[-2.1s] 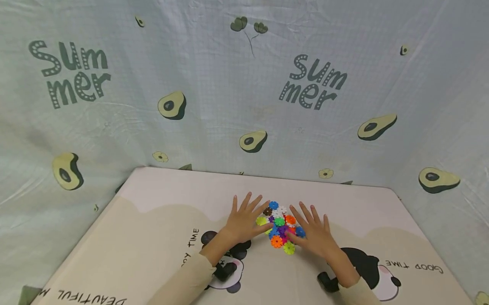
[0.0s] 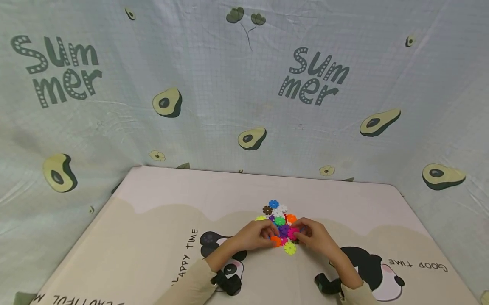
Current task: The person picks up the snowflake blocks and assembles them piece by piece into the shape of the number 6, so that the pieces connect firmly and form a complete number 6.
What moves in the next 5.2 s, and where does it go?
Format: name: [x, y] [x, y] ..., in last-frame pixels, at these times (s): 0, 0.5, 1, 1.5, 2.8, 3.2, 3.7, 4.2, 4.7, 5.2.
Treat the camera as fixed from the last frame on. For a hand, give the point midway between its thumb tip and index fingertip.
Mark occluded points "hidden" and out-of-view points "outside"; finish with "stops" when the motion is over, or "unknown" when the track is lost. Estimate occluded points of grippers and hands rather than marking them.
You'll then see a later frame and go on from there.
pink snowflake block: [293, 232] [291, 231] [287, 233] [285, 236] [284, 236] [284, 237] [285, 236] [285, 237] [285, 235] [285, 233]
yellow snowflake block: [290, 248] [290, 248] [290, 248] [290, 248] [290, 248] [290, 248] [291, 248] [292, 246] [293, 236] [296, 229]
right hand: [290, 231] [288, 233] [286, 234] [285, 236] [283, 235] [285, 241] [287, 247] [289, 242] [288, 233] [293, 226]

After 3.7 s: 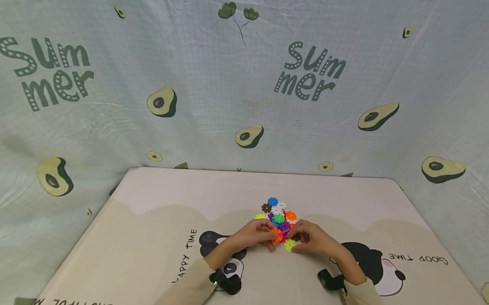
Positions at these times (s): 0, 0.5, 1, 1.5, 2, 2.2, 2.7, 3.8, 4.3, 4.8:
yellow snowflake block: [290, 246] [291, 243] [292, 234] [295, 226] [294, 226] [294, 226] [293, 228] [291, 229] [291, 228] [285, 232]
right hand: [287, 245] [288, 240] [288, 231] [292, 223] [291, 223] [291, 223] [290, 224] [288, 226] [287, 224] [282, 228]

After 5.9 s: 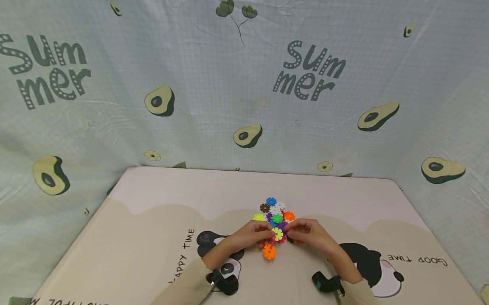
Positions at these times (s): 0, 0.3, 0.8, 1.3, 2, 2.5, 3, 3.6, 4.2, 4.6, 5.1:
brown snowflake block: [291, 239] [291, 238] [293, 238] [292, 239] [288, 235] [287, 236] [285, 236] [282, 238] [280, 236] [279, 235] hidden

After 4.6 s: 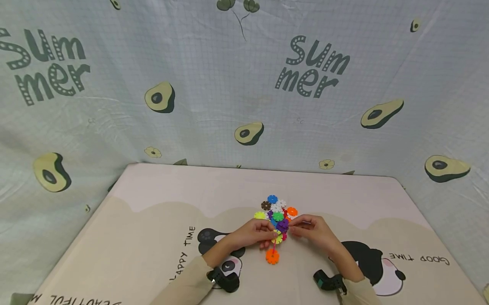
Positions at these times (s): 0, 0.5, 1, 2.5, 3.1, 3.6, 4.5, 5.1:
orange snowflake block: [272, 257] [274, 256] [274, 257] [271, 255] [270, 253] [269, 254] [274, 260] [272, 269]
pink snowflake block: [274, 247] [275, 247] [275, 247] [273, 245] [272, 244] [272, 245] [274, 250] [271, 259]
yellow snowflake block: [277, 237] [277, 237] [277, 237] [277, 236] [275, 234] [275, 235] [274, 239] [269, 248]
brown snowflake block: [280, 233] hidden hidden hidden hidden hidden [276, 233] [272, 240]

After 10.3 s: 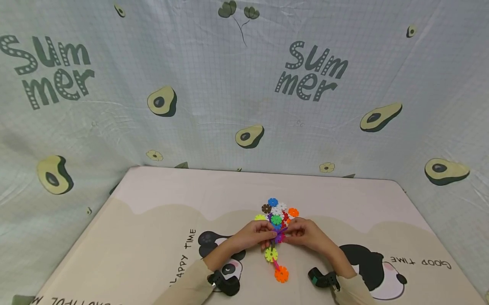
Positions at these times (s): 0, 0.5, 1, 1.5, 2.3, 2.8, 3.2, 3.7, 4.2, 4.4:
pink snowflake block: [281, 240] [281, 240] [281, 240] [281, 240] [283, 238] [285, 239] [287, 232] [292, 222] stops
right hand: [280, 238] [280, 237] [280, 237] [278, 238] [279, 238] [283, 234] [285, 226] [288, 218] stops

